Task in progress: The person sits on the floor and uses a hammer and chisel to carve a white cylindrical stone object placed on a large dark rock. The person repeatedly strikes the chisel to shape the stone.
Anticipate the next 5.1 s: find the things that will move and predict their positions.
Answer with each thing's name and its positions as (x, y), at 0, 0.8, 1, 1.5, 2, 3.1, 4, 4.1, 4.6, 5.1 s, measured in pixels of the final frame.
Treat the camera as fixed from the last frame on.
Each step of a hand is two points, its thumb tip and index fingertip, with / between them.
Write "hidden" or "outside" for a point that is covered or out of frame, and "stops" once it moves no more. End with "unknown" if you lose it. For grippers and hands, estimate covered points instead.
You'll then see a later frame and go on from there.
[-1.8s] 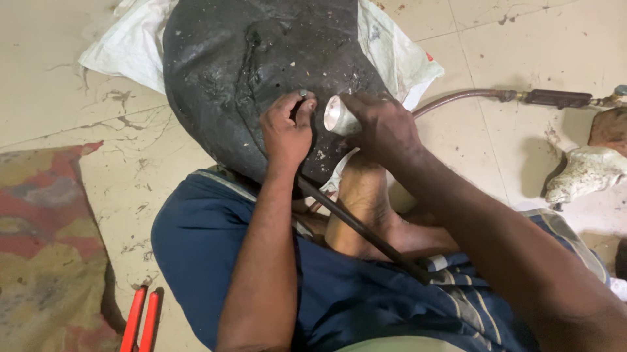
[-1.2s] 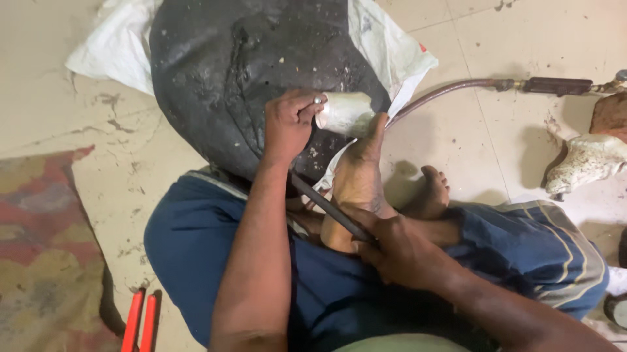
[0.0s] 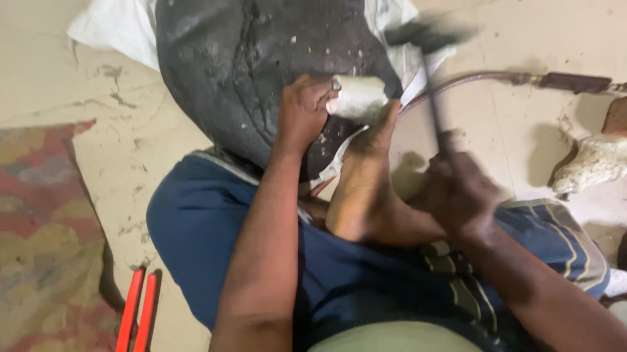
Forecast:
dark-handled hammer: (436, 110) (410, 107) (379, 128) (433, 91) (408, 123) (465, 92) (430, 84) (394, 131) (374, 182) (350, 215)
small metal chisel: (334, 87) (329, 92) (327, 95) (337, 89) (331, 95) (335, 88) (337, 82) (338, 95) (280, 69) (291, 74)
left hand: (331, 100)/(334, 96) (332, 94)/(333, 89) (331, 97)/(330, 96) (336, 103)/(332, 102) (333, 100)/(330, 100) (333, 103)/(333, 97) (336, 104)/(333, 104) (335, 99)/(337, 97) (292, 76)/(296, 79) (298, 78)/(296, 75)
right hand: (444, 157)/(440, 134) (427, 160)/(422, 122) (408, 183)/(402, 140) (444, 157)/(453, 124) (423, 171)/(420, 155) (451, 148)/(471, 118) (438, 149)/(449, 116) (413, 170)/(408, 137) (384, 208)/(382, 200) (343, 128)/(332, 81)

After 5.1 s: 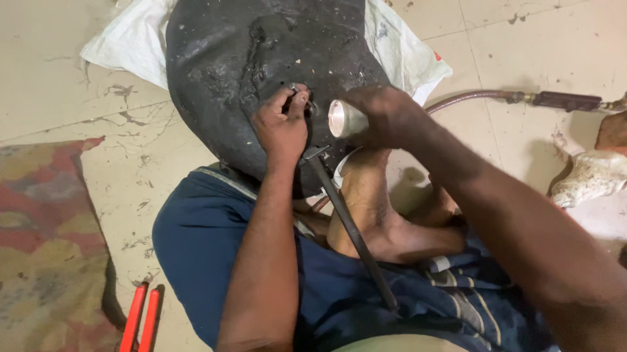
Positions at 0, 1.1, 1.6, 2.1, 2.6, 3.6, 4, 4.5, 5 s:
dark-handled hammer: (353, 230) (353, 214) (412, 139) (389, 138) (425, 135) (430, 133) (441, 136) (417, 143) (429, 109)
small metal chisel: (296, 90) (336, 105) (338, 105) (336, 109) (339, 102) (332, 106) (328, 105) (331, 108) (333, 105)
left hand: (303, 94)/(301, 91) (336, 109)/(338, 99) (334, 109)/(340, 96) (336, 107)/(339, 103) (335, 111)/(331, 108) (335, 112)/(335, 104) (330, 109)/(331, 100) (333, 113)/(330, 106) (334, 114)/(330, 114)
right hand: (346, 142)/(337, 97) (353, 234)/(351, 187) (430, 178)/(427, 143) (412, 180)/(410, 151) (407, 200)/(417, 170) (439, 174)/(445, 140) (448, 170)/(454, 140) (429, 167)/(418, 128) (432, 165)/(436, 151)

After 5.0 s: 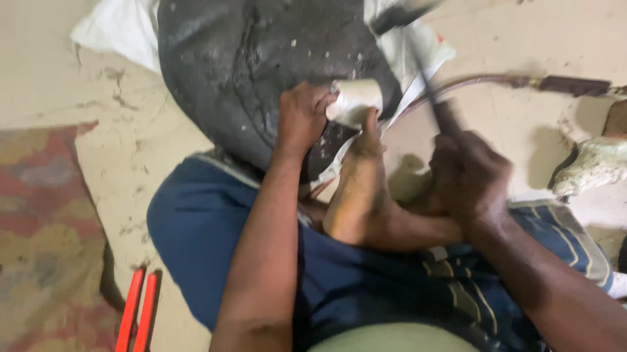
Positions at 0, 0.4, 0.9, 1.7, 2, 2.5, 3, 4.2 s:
dark-handled hammer: (432, 93) (408, 135) (430, 80) (417, 106) (389, 130) (428, 93) (400, 126) (371, 190)
small metal chisel: (333, 90) (336, 92) (339, 77) (336, 87) (339, 93) (345, 85) (319, 77) (305, 72)
left hand: (334, 99)/(330, 99) (336, 94)/(331, 92) (338, 98)/(333, 100) (338, 94)/(339, 85) (338, 99)/(338, 92) (341, 103)/(340, 100) (322, 73)/(326, 84) (313, 79)/(308, 73)
right hand: (434, 150)/(439, 136) (405, 197)/(412, 148) (437, 151)/(451, 112) (444, 152)/(444, 115) (429, 192)/(414, 140) (438, 156)/(456, 111) (427, 172)/(423, 135) (352, 125)/(352, 80)

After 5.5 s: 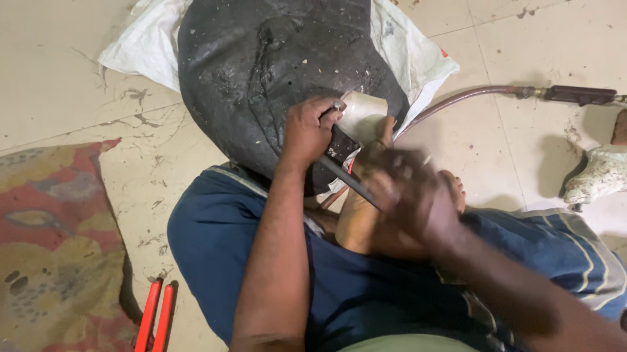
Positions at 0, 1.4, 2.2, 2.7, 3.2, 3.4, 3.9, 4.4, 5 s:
white cylindrical stone: (362, 116) (360, 115) (379, 110) stops
dark-handled hammer: (364, 193) (382, 200) (424, 186) (402, 135) (402, 135) (391, 144) (431, 105) (408, 134) (407, 130)
right hand: (372, 186)/(381, 149) (360, 129)/(350, 85) (446, 226)/(447, 197) (423, 178)/(420, 146) (422, 190)/(419, 147) (424, 188)/(422, 152) (438, 169)/(441, 144) (428, 177)/(425, 150) (433, 170)/(429, 135)

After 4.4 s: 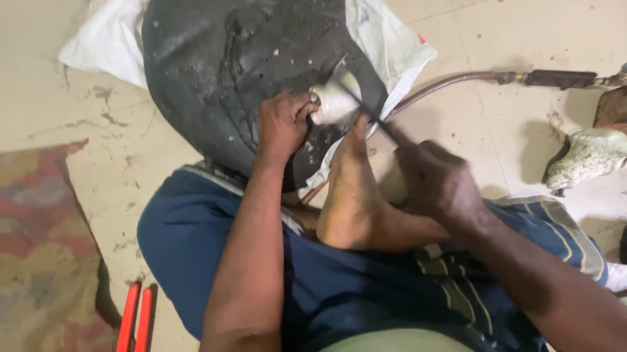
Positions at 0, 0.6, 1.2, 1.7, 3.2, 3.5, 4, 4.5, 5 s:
dark-handled hammer: (382, 122) (381, 119) (390, 125) (397, 104) (379, 143) (363, 204) (363, 204) (363, 204) (349, 199)
small metal chisel: (312, 99) (313, 97) (313, 101) (318, 93) (302, 79) (296, 80) (291, 79) (295, 76) (312, 96)
left hand: (314, 99)/(316, 91) (317, 99)/(317, 95) (317, 102)/(314, 99) (316, 101)/(317, 91) (299, 91)/(302, 88) (298, 85)/(300, 80) (297, 86)/(300, 78) (300, 87)/(301, 78) (313, 98)/(315, 87)
right hand: (404, 165)/(399, 138) (408, 158)/(402, 123) (406, 154)/(408, 138) (411, 144)/(417, 109) (389, 190)/(384, 175) (357, 148)/(355, 137) (337, 131)/(326, 84) (335, 130)/(331, 81) (356, 209)/(356, 172)

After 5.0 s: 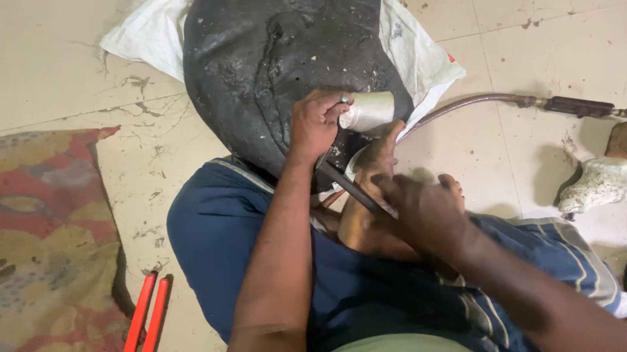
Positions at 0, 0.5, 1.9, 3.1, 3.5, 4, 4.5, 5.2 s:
dark-handled hammer: (372, 206) (428, 152) (439, 100) (400, 131) (438, 119) (403, 128) (407, 154) (387, 214)
small metal chisel: (345, 101) (350, 102) (352, 93) (352, 97) (354, 101) (349, 101) (327, 78) (325, 86)
left hand: (345, 103)/(349, 92) (342, 108)/(352, 98) (351, 109)/(348, 109) (342, 107)/(352, 101) (347, 107)/(347, 101) (350, 103)/(350, 99) (323, 89)/(327, 87) (327, 92)/(330, 87)
right hand: (379, 217)/(381, 180) (432, 190)/(440, 149) (437, 154)/(432, 150) (419, 170)/(417, 157) (438, 159)/(433, 161) (422, 162)/(418, 137) (417, 187)/(405, 157) (369, 134)/(367, 95)

